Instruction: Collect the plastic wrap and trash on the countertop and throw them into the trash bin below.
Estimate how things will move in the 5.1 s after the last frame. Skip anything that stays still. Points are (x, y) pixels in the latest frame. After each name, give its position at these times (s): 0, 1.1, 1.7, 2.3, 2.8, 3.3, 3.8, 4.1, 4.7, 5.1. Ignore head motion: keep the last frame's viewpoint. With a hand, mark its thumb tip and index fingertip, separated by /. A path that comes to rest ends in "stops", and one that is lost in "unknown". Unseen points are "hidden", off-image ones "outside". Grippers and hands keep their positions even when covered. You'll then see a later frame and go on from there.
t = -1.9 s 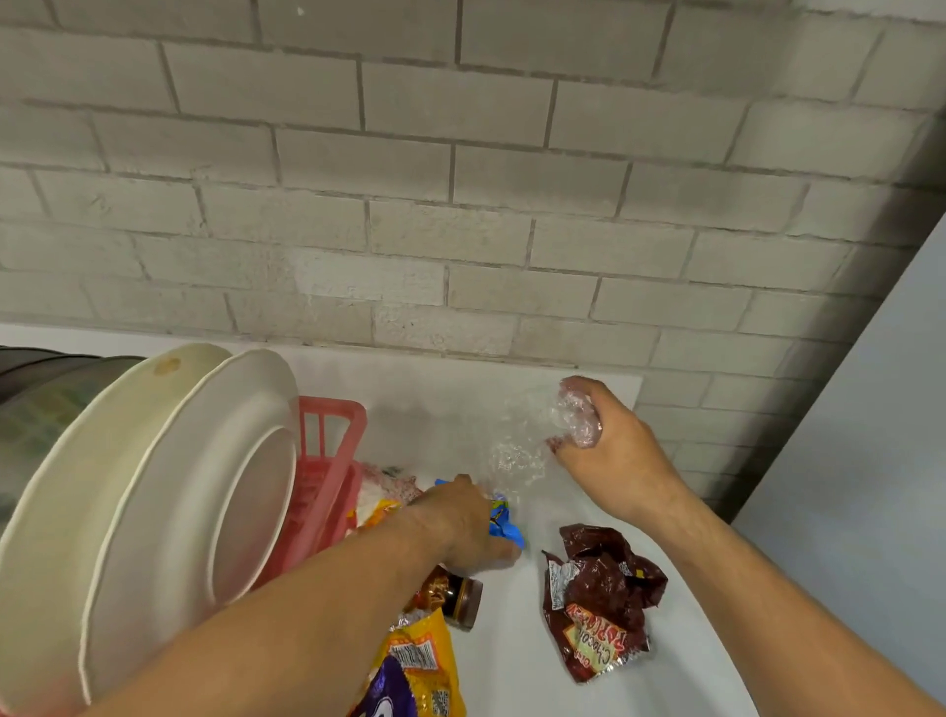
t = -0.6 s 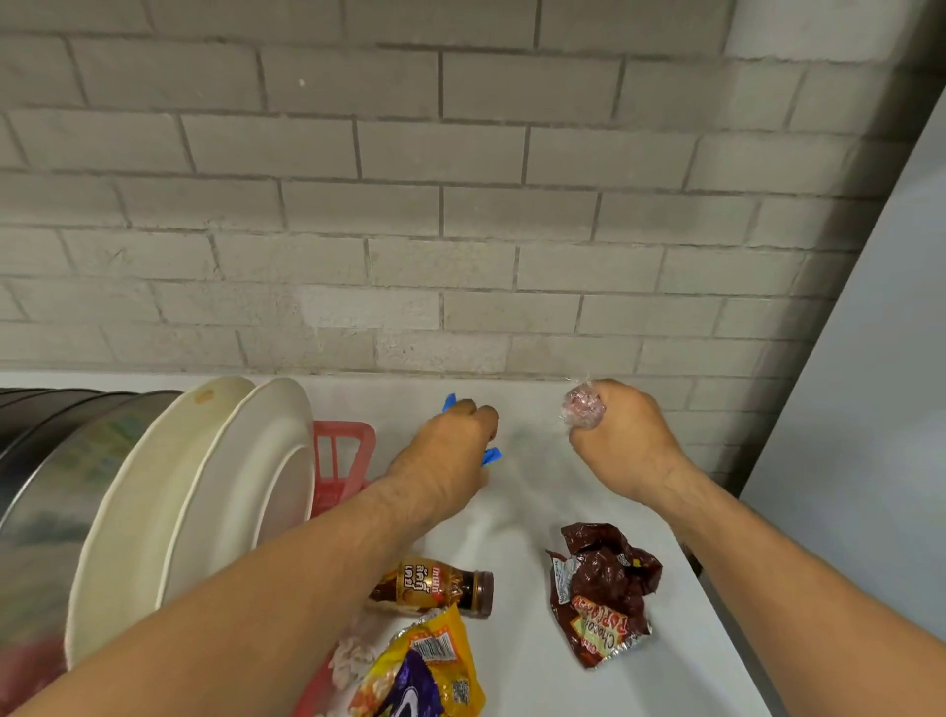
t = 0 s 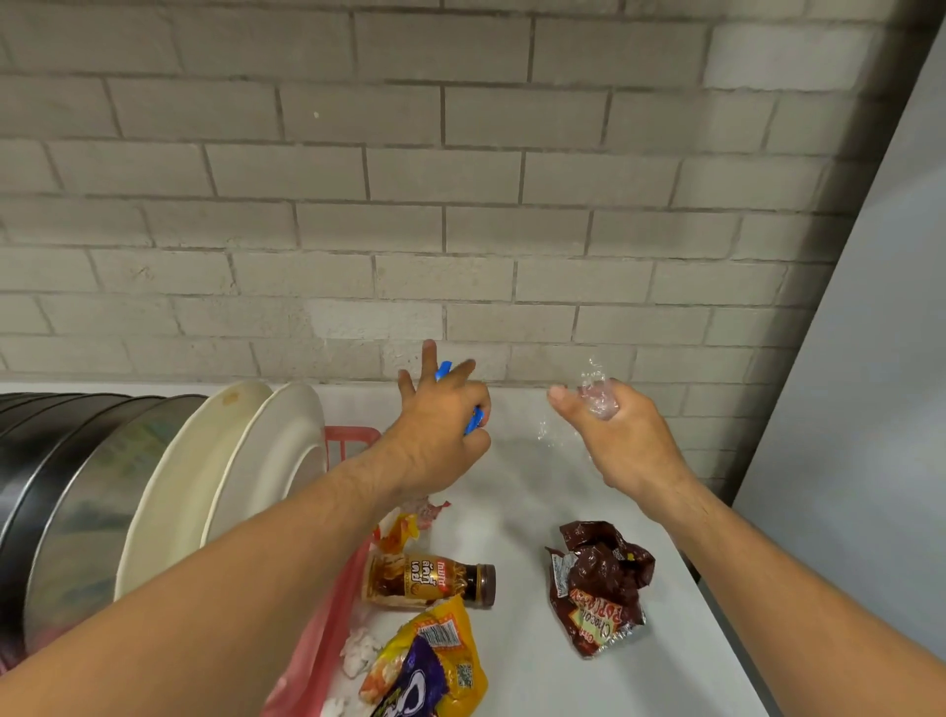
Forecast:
clear crumpled plastic wrap: (596, 396) (609, 424) hidden hidden outside hidden hidden outside hidden hidden
blue snack wrapper: (469, 414) hidden hidden hidden hidden hidden hidden outside outside outside
left hand: (473, 429)/(477, 428) (510, 407)/(523, 401) (543, 444)/(495, 480) (443, 538)/(398, 581) outside unknown
right hand: (553, 381)/(570, 410) (571, 387)/(577, 450) (590, 449)/(559, 450) (514, 495)/(539, 577) outside unknown

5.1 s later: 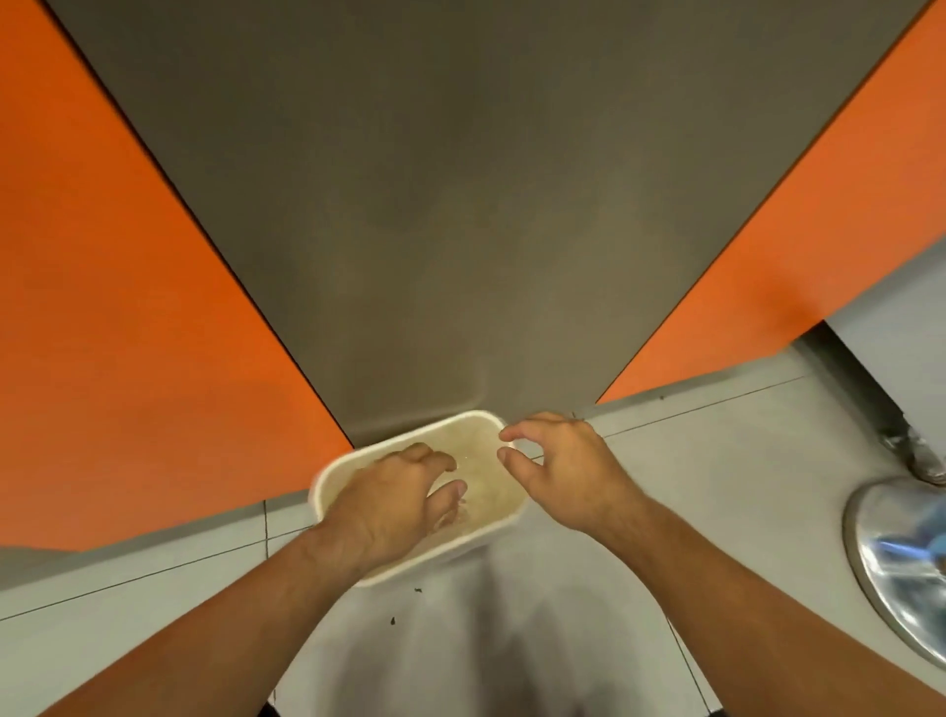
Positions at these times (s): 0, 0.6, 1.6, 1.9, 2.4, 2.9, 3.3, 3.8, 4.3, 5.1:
blue snack wrapper: (442, 494) (523, 547) stops

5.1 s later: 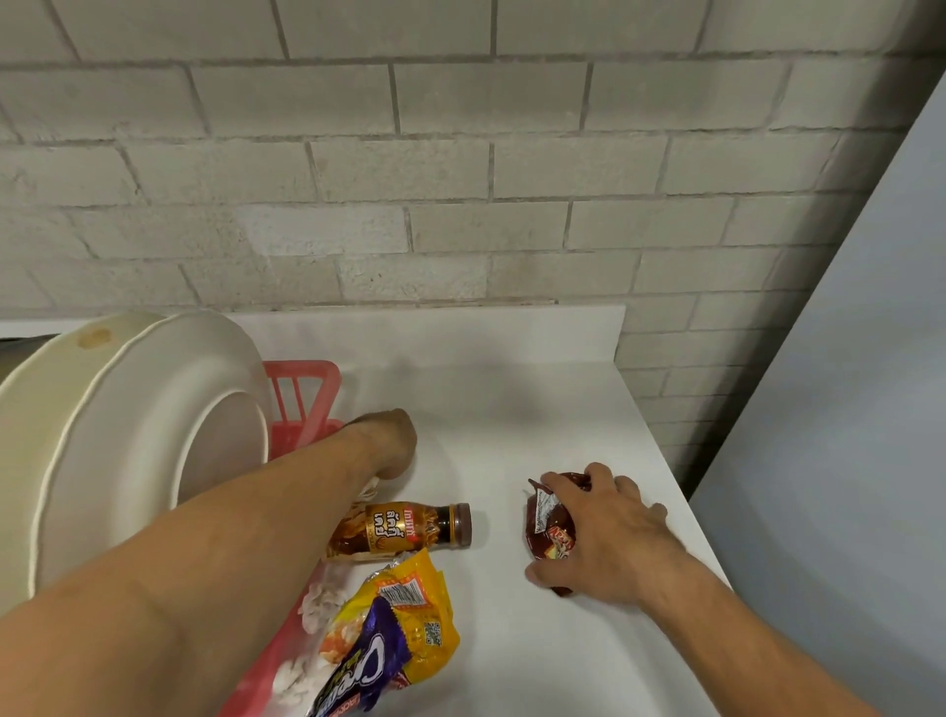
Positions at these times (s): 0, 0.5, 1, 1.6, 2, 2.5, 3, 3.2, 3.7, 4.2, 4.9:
dark brown snack bag: (553, 528) (536, 515) (522, 569) (522, 601) outside outside hidden hidden outside outside outside
small white and red wrapper: hidden (485, 432) (477, 448) (360, 512) hidden hidden hidden hidden hidden outside outside
left hand: (379, 453)/(382, 443) (473, 445)/(472, 433) (478, 445)/(479, 468) (407, 496)/(410, 517) (264, 686)/outside outside outside outside outside outside outside
right hand: (524, 573)/(542, 475) (529, 523)/(543, 503) (518, 562)/(523, 539) (490, 588)/(503, 571) (367, 702)/outside outside unknown

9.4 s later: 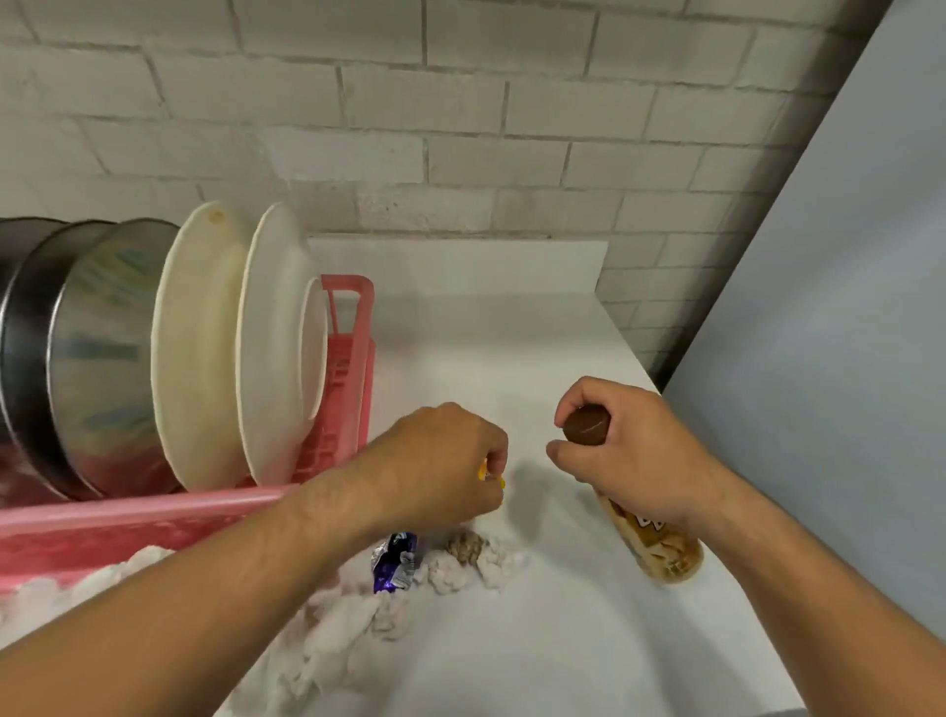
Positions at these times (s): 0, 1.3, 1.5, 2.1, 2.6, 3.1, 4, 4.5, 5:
small bottle with brown cap: (639, 510) (626, 680) outside outside outside outside outside outside outside
small orange-yellow wrapper: (489, 473) hidden hidden hidden hidden outside outside outside outside
crumpled white and brown tissue wad: (469, 559) (509, 545) (433, 598) outside outside outside outside outside outside
left hand: (500, 473)/(494, 477) (513, 537)/(525, 518) (457, 588)/(482, 565) outside outside outside outside outside outside
right hand: (546, 443)/(556, 425) (559, 550)/(592, 535) (504, 595)/(535, 579) outside outside outside outside outside outside

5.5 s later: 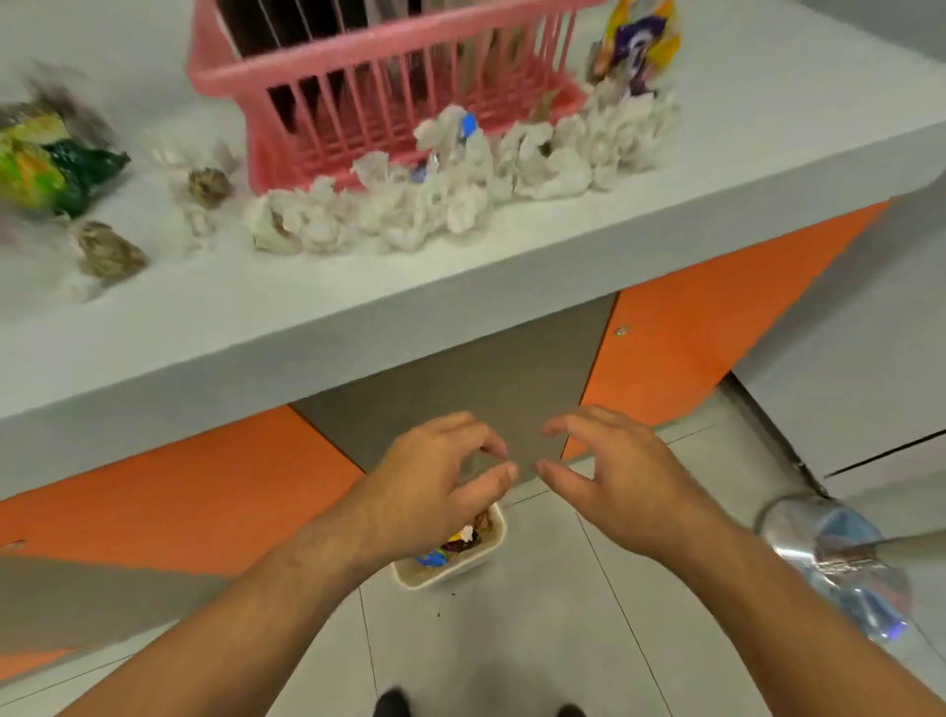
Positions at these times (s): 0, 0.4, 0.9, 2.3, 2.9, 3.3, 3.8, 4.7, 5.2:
yellow snack bag: (639, 30) (639, 30) (639, 30) (632, 22) outside outside outside (751, 60) (773, 22)
purple cookie wrapper: (639, 52) (639, 52) (639, 52) (639, 52) (671, 76) (669, 25) outside (650, 115) (665, 93)
left hand: (517, 467)/(509, 459) (691, 236)/(664, 213) outside outside (773, 76)/(703, 31) (703, 100)/(701, 85) outside (698, 47)/(653, 70) (705, 29)/(685, 43)
right hand: (538, 460)/(536, 424) (817, 266)/(791, 211) outside (654, 69)/(627, 34) (714, 0)/outside outside outside/(765, 1) (726, 60)/(730, 73) (750, 29)/(740, 40)

